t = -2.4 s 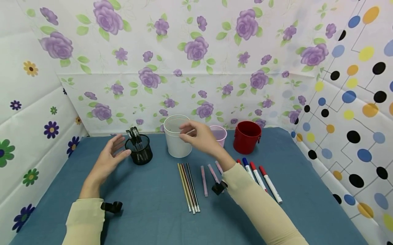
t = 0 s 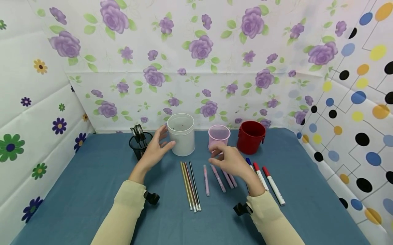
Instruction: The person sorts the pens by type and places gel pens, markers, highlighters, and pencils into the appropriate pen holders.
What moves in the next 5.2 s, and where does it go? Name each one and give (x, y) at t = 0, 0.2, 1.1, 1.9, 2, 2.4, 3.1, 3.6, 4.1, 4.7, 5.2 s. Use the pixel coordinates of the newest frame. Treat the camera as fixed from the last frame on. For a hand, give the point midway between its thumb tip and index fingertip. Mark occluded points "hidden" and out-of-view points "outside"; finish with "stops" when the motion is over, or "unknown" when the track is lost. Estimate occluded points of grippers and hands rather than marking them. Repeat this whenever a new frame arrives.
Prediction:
gold pencil: (186, 186) (186, 186) (186, 186) (186, 186) (186, 186) (186, 186) (186, 186) (184, 184) (184, 183) (189, 168) (200, 148)
right hand: (206, 155) (204, 157) (203, 159) (198, 163) (197, 164) (191, 170) (183, 178) (183, 181) (182, 183) (187, 168) (198, 148)

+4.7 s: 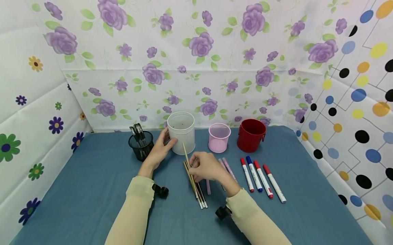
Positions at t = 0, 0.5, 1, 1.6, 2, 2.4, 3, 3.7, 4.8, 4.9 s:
gold pencil: (190, 167) (201, 147) (207, 112) (200, 98) (192, 94) (187, 100) (183, 108) (176, 118) stops
right hand: (188, 167) (199, 147) (204, 116) (198, 102) (191, 98) (186, 102) (183, 110) (186, 111) (194, 161) (193, 164)

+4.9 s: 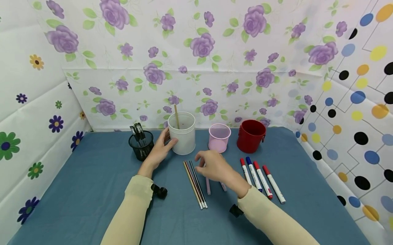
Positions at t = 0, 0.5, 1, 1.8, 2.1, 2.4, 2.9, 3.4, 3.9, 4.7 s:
gold pencil: (193, 185) (193, 185) (191, 184) (191, 186) (191, 185) (191, 181) (201, 157) (210, 130) (208, 102) (190, 96)
right hand: (193, 164) (188, 173) (189, 179) (187, 186) (188, 186) (189, 179) (198, 157) (207, 131) (205, 106) (188, 99)

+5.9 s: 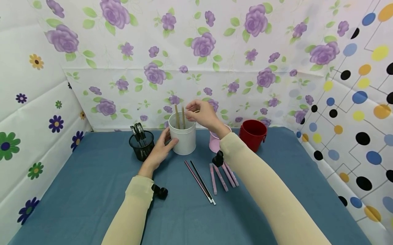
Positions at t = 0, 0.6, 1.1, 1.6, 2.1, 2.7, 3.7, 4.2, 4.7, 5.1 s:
red striped pencil: (198, 181) (198, 181) (198, 181) (198, 181) (198, 181) (196, 180) (196, 170) (200, 151) (208, 126) (210, 112)
right hand: (184, 111) (190, 115) (194, 136) (195, 158) (192, 172) (192, 176) (193, 168) (197, 151) (205, 127) (207, 114)

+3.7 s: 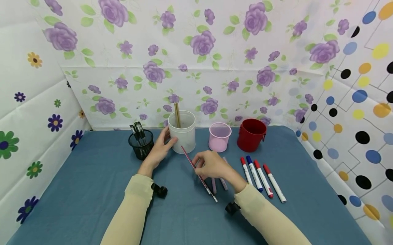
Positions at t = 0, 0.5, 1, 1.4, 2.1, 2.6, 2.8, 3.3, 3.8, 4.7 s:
red striped pencil: (195, 169) (200, 150) (208, 125) (209, 111) (199, 93) (190, 94) (187, 98) (184, 114) (175, 124) (175, 124)
right hand: (192, 167) (197, 150) (205, 126) (206, 113) (197, 97) (188, 97) (185, 101) (183, 109) (187, 109) (201, 139)

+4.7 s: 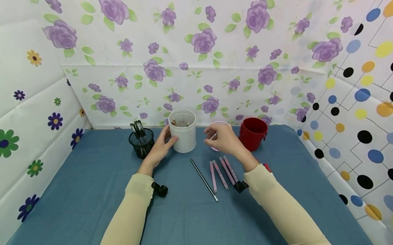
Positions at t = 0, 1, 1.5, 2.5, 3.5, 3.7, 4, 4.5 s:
dark striped pencil: (204, 180) (204, 180) (203, 179) (201, 168) (211, 139) (212, 135) (212, 118) (206, 94)
right hand: (202, 138) (196, 166) (195, 171) (197, 163) (208, 139) (209, 134) (209, 119) (203, 96)

